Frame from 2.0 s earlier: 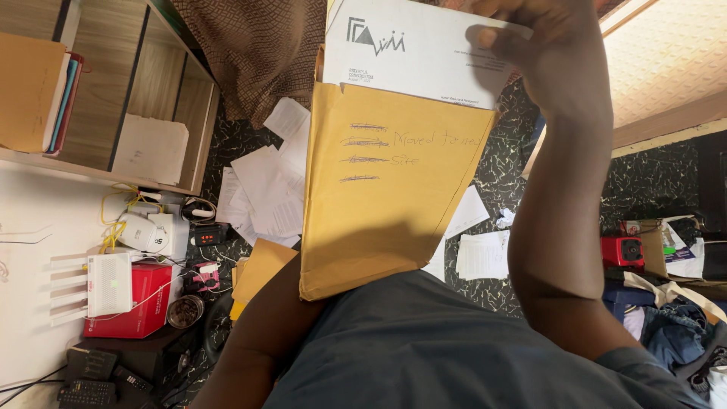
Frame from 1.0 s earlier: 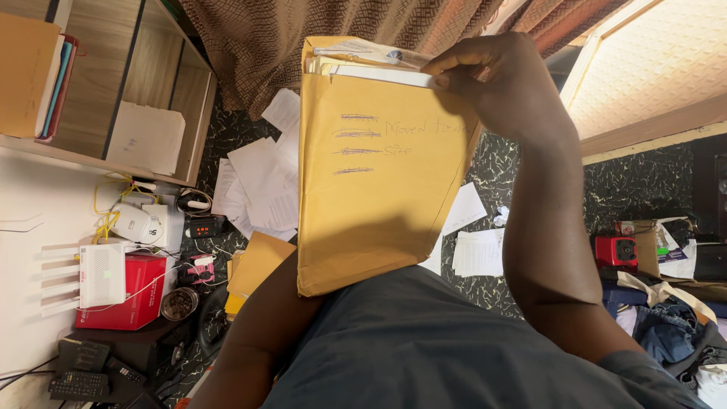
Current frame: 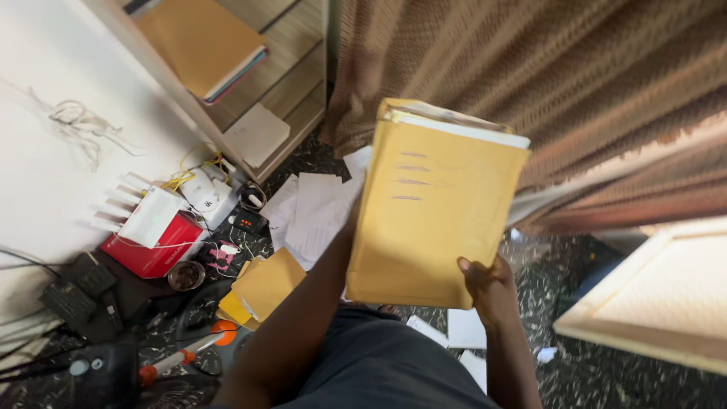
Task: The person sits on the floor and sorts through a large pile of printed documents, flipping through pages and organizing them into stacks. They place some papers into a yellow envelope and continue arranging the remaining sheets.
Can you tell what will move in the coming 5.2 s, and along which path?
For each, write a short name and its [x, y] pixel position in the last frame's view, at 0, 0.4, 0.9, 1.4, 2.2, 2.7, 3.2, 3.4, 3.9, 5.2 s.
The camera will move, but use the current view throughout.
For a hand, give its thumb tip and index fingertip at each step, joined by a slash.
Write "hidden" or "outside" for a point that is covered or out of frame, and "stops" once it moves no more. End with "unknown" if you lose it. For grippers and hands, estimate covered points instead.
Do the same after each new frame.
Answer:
yellow envelope with handwriting: [434, 207] [362, 185] [220, 8] outside [171, 24] hidden hidden hidden hidden hidden
white document with large logo: [457, 128] [346, 141] outside outside hidden hidden hidden hidden hidden hidden
left hand: [405, 221]/[402, 181] [341, 208]/[334, 190] [228, 67]/[201, 44] [181, 22]/[157, 14] [284, 116]/[279, 111] [345, 268]/[343, 259] [313, 250]/[310, 246] [343, 231]/[341, 232] [387, 191]/[387, 196] [389, 183]/[390, 186]
right hand: [459, 262]/[460, 255] [401, 194]/[406, 183] [284, 43]/[282, 25] outside [328, 106]/[327, 103] [387, 299]/[386, 293] [357, 289]/[351, 288] [368, 246]/[366, 248] [374, 234]/[372, 234] [393, 224]/[402, 231]

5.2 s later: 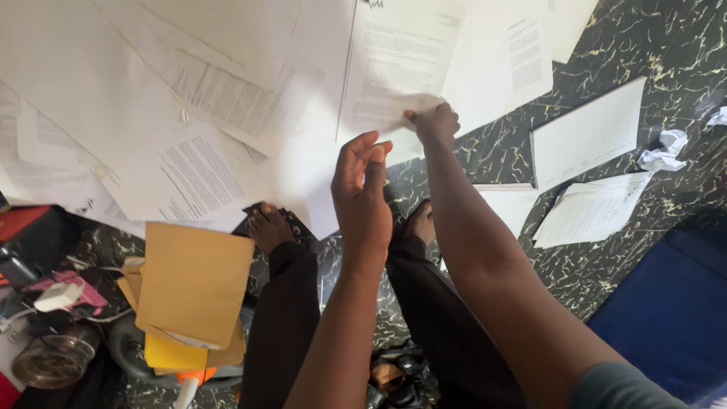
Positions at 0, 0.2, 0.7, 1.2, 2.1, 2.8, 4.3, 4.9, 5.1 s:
printed letterhead page: [398, 68] [393, 70] [392, 63] [388, 75] [379, 68] [363, 39] [436, 44] outside [426, 47]
left hand: [377, 150]/[377, 136] [368, 136]/[371, 127] [399, 48]/[400, 42] outside outside outside [377, 36]/[378, 22] outside [388, 12]/outside
right hand: [405, 112]/[430, 107] [401, 118]/[423, 111] [394, 117]/[417, 116] [389, 112]/[413, 115] [393, 102]/[412, 101] [406, 71]/[417, 76] [442, 56]/[452, 35] [481, 56]/[485, 50] [526, 85]/[524, 75]

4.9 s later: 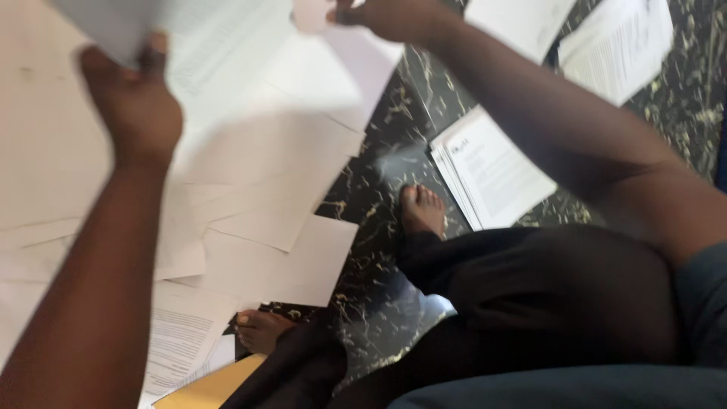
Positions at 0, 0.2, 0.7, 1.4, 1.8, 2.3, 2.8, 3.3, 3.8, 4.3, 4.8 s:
printed letterhead page: [210, 34] [249, 58] [447, 114] [501, 157] [514, 156] [509, 144] [522, 146] [383, 2] [289, 30] outside [287, 1]
thick stack of letterhead documents: [494, 168] [494, 168] [494, 168] [494, 168] [494, 168] [525, 135] [530, 132] outside outside outside outside
left hand: [149, 45]/[130, 50] [186, 58]/[152, 44] [366, 158]/[356, 135] [411, 189]/[392, 173] [465, 176]/[463, 171] [476, 160]/[444, 144] [479, 152]/[448, 139] [284, 3]/outside [232, 29]/outside outside outside
right hand: [337, 21]/[346, 12] [388, 8]/[393, 1] [502, 86]/[521, 89] [518, 149]/[531, 121] [524, 146]/[534, 122] [516, 137]/[524, 121] [543, 140]/[539, 115] [421, 48]/outside [334, 42]/[348, 1] [356, 16]/outside [341, 13]/outside

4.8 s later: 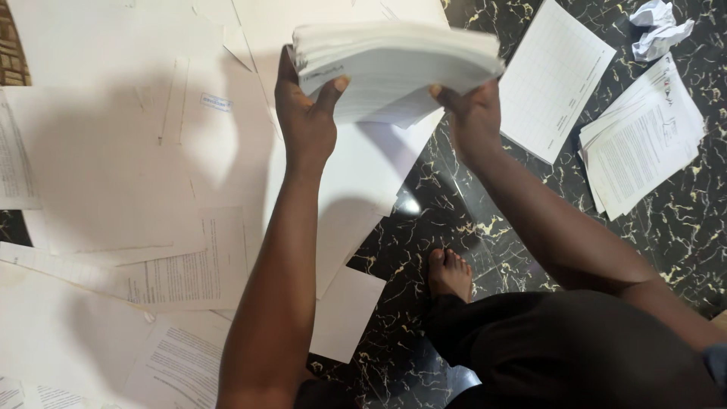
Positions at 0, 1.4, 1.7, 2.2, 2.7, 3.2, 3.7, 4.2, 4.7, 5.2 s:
printed letterhead page: [392, 82] [390, 77] [398, 64] [399, 86] [406, 90] [399, 87] [393, 92] [394, 85] [482, 141] [411, 118]
thick stack of letterhead documents: [394, 68] [394, 62] [405, 51] [405, 68] [408, 75] [400, 75] [398, 83] [401, 72] [484, 138] [412, 117]
thin sheaf of confidential letters: hidden hidden hidden hidden [320, 58] [308, 60] [269, 86] [187, 93] [352, 125] [272, 119]
left hand: [351, 74]/[322, 40] [352, 75]/[321, 43] [352, 70]/[313, 35] [342, 69]/[311, 48] [308, 66]/[312, 74] [300, 62]/[299, 67] [209, 64]/[196, 57] [8, 93]/[18, 93] [226, 88]/[226, 65] [186, 70]/[179, 58]
right hand: [433, 90]/[451, 61] [429, 90]/[439, 63] [445, 78]/[458, 47] [437, 97]/[454, 64] [439, 102]/[450, 71] [438, 103]/[444, 74] [432, 101]/[435, 77] [438, 91]/[438, 69] [489, 88]/[473, 59] [440, 94]/[436, 81]

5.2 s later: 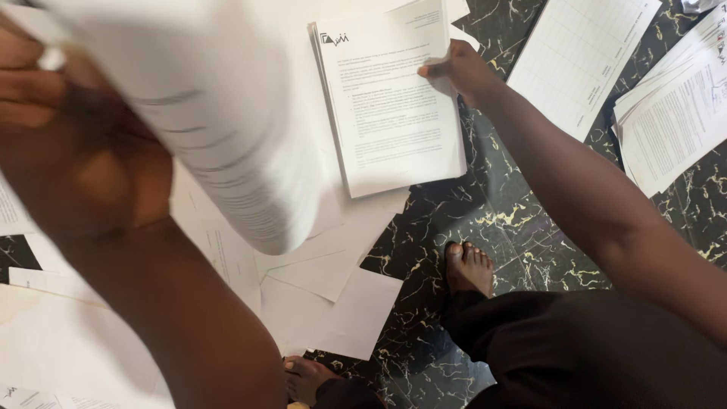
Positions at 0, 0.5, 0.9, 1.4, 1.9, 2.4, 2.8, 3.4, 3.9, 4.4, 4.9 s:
printed letterhead page: [392, 100] [415, 121] hidden hidden hidden hidden hidden hidden hidden hidden hidden
thick stack of letterhead documents: [390, 100] [413, 124] [402, 136] [378, 161] [378, 161] [378, 161] [378, 161] [378, 161] [378, 161] [378, 161] [369, 109]
thin sheaf of confidential letters: [216, 114] [343, 116] [389, 122] [395, 114] [429, 60] [427, 71] [428, 89] [424, 70] [399, 104] [385, 106] [389, 104]
left hand: [98, 63]/[92, 49] [318, 60]/[308, 59] [305, 46]/[313, 50] [326, 90]/[335, 91] [345, 39]/[340, 40] [363, 58]/[359, 34] [375, 84]/[371, 70] [362, 84]/[356, 70] [365, 114]/[341, 98] [345, 110]/[323, 106] [362, 113]/[328, 111]
right hand: [420, 74]/[417, 59] [418, 76]/[441, 44] [450, 103]/[418, 91] [440, 122]/[438, 114] [472, 92]/[487, 57] [462, 99]/[471, 76] [465, 99]/[474, 79] [456, 86]/[462, 60] [442, 116]/[455, 91] [435, 119]/[443, 109] [432, 128]/[442, 110]

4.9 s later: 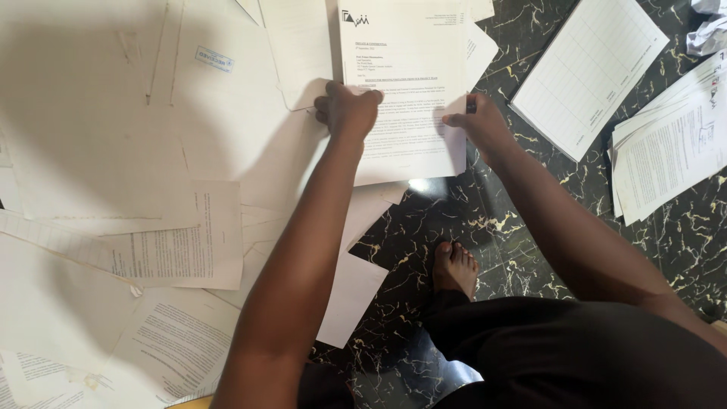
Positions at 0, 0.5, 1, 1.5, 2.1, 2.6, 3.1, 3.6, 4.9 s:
thick stack of letterhead documents: [403, 93] [431, 77] [427, 86] [552, 53] [484, 31] [447, 31] [414, 49] [521, 155] [501, 229]
thin sheaf of confidential letters: [406, 89] [440, 73] [431, 84] [544, 61] [448, 50] [431, 50] [412, 57] [519, 152] [504, 226]
left hand: [377, 95]/[341, 88] [430, 105]/[379, 69] [400, 99]/[384, 71] [479, 114]/[484, 38] [344, 55]/outside [349, 59]/outside [350, 72]/[323, 39] [471, 195]/[461, 192] [257, 125]/[245, 111]
right hand: [446, 119]/[458, 101] [456, 122]/[462, 105] [447, 123]/[457, 106] [511, 85]/[477, 71] [448, 63]/[469, 19] [444, 72]/[458, 44] [426, 79]/[442, 58] [551, 148]/[553, 111] [369, 26]/outside

